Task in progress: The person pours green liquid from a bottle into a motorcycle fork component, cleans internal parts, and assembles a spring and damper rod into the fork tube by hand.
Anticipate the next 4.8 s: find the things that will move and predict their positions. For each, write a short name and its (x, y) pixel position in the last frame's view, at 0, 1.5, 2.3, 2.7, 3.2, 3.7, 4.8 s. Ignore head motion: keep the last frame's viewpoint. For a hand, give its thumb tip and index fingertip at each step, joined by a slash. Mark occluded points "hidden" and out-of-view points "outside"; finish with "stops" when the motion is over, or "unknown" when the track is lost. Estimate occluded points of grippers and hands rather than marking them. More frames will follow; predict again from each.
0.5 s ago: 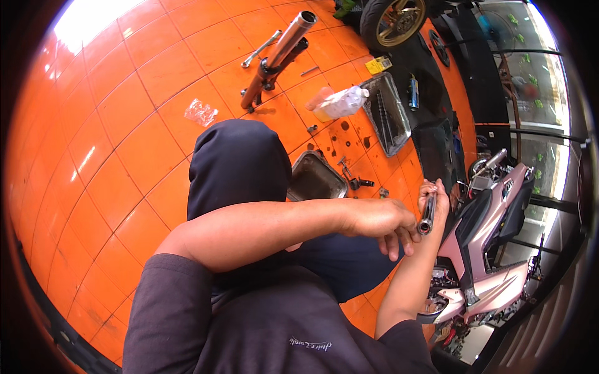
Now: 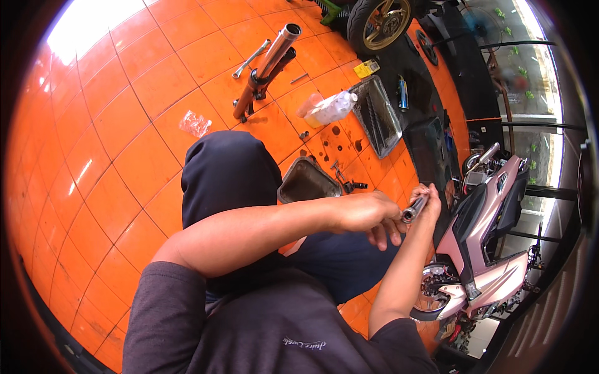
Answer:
chrome inner fork tube: (416, 208) (474, 235) (448, 247) (441, 243) (445, 242) (479, 220) (411, 141)
black outer fork leg: (276, 72) (276, 72) (276, 72) (276, 72) (304, 95) (317, 154) (314, 151)
left hand: (398, 214)/(400, 229) (394, 208)/(394, 196) (318, 118)/(302, 105) (309, 62)/(274, 38) (302, 99)/(307, 78) (311, 162)/(322, 128) (322, 163)/(323, 139)
right hand: (436, 183)/(430, 189) (528, 237)/(516, 232) (494, 241)/(485, 238) (469, 239)/(461, 233) (469, 236)/(462, 229) (517, 214)/(506, 199) (442, 102)/(432, 106)

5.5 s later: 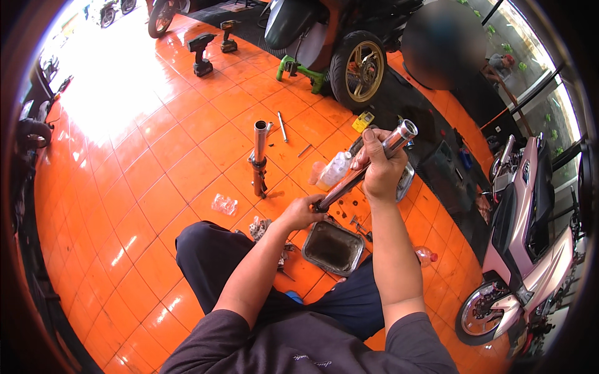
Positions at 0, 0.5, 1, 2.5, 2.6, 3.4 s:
chrome inner fork tube: (361, 173) (364, 174) (362, 175) (359, 177) (358, 180) (328, 192)
left hand: (326, 218)/(326, 199) (328, 217)/(325, 199) (335, 206)/(331, 201) (334, 211)/(328, 206) (334, 215)/(327, 209) (325, 209)/(324, 202)
right hand: (366, 135)/(366, 140) (361, 145)/(363, 149) (352, 156)/(359, 161) (348, 155)/(354, 163) (343, 168)/(350, 173) (313, 190)/(318, 190)

